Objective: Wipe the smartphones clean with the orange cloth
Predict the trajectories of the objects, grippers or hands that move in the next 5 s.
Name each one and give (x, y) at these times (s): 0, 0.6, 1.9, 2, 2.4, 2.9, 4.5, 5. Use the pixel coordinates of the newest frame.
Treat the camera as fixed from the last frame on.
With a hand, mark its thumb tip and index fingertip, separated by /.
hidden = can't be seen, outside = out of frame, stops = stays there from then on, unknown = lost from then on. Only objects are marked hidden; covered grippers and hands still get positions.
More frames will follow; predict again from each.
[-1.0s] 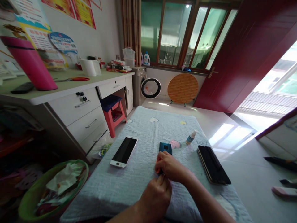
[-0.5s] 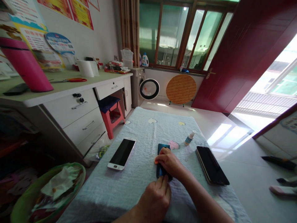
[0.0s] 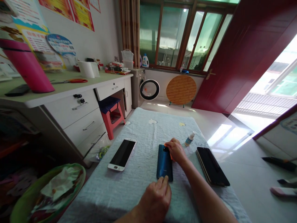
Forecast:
orange cloth: (168, 151) (173, 157) (172, 165) (172, 160) hidden hidden hidden (175, 162)
left hand: (167, 192)/(170, 184) (163, 179)/(165, 166) (162, 177)/(165, 177) (162, 177)/(165, 176) (161, 176)/(165, 176) (159, 176)/(160, 181) (164, 179)/(162, 165) (164, 180)/(163, 163)
right hand: (167, 144)/(164, 146) (172, 149)/(171, 150) (169, 157)/(166, 159) (169, 151)/(166, 153) (163, 144)/(161, 147) (158, 163)/(155, 168) unknown

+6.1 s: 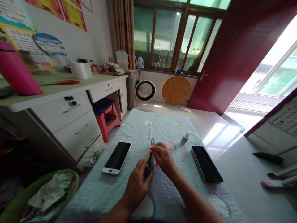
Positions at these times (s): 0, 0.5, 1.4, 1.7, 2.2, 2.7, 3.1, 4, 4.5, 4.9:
orange cloth: (155, 156) (156, 145) (156, 164) (158, 147) (151, 160) (158, 161) (159, 152) (153, 182) (156, 171) (159, 153)
left hand: (152, 172)/(152, 156) (151, 171)/(152, 155) (148, 167)/(150, 156) (147, 166)/(149, 156) (147, 166)/(149, 156) (149, 168)/(152, 157) (149, 168)/(152, 157) (149, 167)/(152, 157) (149, 168)/(151, 157) (146, 166)/(148, 157)
right hand: (153, 150)/(149, 151) (155, 139)/(151, 139) (152, 156)/(147, 156) (155, 140)/(152, 140) (152, 160)/(147, 160) (156, 151)/(153, 151) (158, 143)/(156, 145) (155, 175)/(150, 177) (158, 159)/(155, 159) (158, 143)/(155, 144)

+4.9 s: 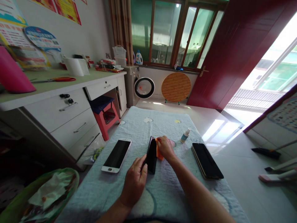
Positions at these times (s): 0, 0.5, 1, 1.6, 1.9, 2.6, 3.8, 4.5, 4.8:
orange cloth: (159, 151) (148, 151) (152, 170) (153, 165) (153, 163) (159, 147) (162, 176) (163, 164) (163, 158)
right hand: (158, 140)/(155, 142) (151, 151)/(145, 151) (154, 172)/(150, 174) (154, 166)/(149, 168) (154, 164)/(149, 166) (158, 140)/(155, 143) (163, 168)/(159, 173) (163, 154)/(158, 155) (163, 149)/(158, 151)

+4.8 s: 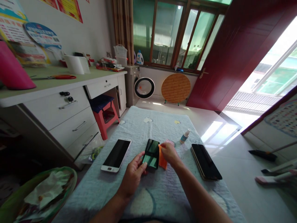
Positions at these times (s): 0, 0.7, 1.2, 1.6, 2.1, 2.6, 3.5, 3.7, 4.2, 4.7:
orange cloth: (162, 158) (153, 141) (147, 157) (153, 141) (156, 145) (158, 150) (165, 173) (165, 174) (163, 172) (168, 168)
left hand: (148, 161)/(146, 152) (151, 166)/(147, 151) (150, 167)/(140, 148) (152, 168)/(145, 149) (152, 169)/(147, 150) (151, 169)/(147, 151) (150, 173)/(157, 162) (152, 169)/(156, 161) (151, 165)/(153, 159) (150, 164)/(148, 152)
right hand: (163, 149)/(158, 151) (152, 139)/(148, 139) (150, 162)/(143, 161) (153, 141)/(148, 142) (159, 141)/(156, 144) (156, 147)/(152, 145) (158, 177)/(149, 175) (158, 178)/(150, 177) (161, 179)/(154, 178) (169, 167)/(165, 168)

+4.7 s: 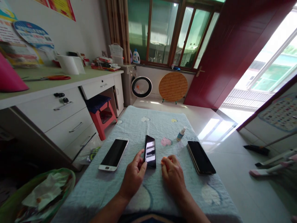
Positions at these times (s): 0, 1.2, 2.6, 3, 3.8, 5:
orange cloth: (162, 164) (176, 160) stops
blue-backed smartphone: (150, 152) (154, 153) (193, 152) (198, 152) (199, 152) (199, 155)
left hand: (146, 162)/(145, 151) (152, 164)/(151, 156) (165, 184)/(166, 167) (164, 185)/(166, 169) (164, 185)/(166, 170) (164, 185)/(167, 174)
right hand: (165, 164)/(161, 165) (162, 156)/(165, 148) (187, 152)/(200, 139) (194, 153)/(207, 142) (195, 149)/(205, 139) (193, 150)/(203, 141)

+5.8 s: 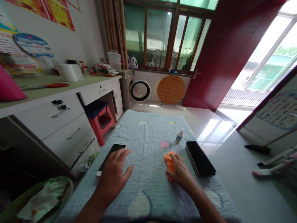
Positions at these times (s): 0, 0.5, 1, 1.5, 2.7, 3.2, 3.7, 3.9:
orange cloth: (170, 162) (163, 157) (164, 154) (165, 153) (161, 150) (157, 167) (159, 170) (160, 153)
white smartphone: (112, 159) (114, 160) (114, 159) (141, 161) (156, 166) stops
left hand: (131, 163)/(131, 151) (121, 165)/(112, 151) (117, 161)/(109, 150) (139, 168)/(136, 149) (157, 185)/(153, 158) (161, 186)/(153, 160) (160, 184)/(152, 164) (157, 184)/(153, 164)
right hand: (170, 170)/(167, 157) (164, 154)/(163, 148) (164, 155)/(165, 151) (167, 155)/(165, 154) (163, 152)/(159, 149) (160, 169)/(155, 173) (162, 170)/(158, 173) (163, 154)/(159, 156)

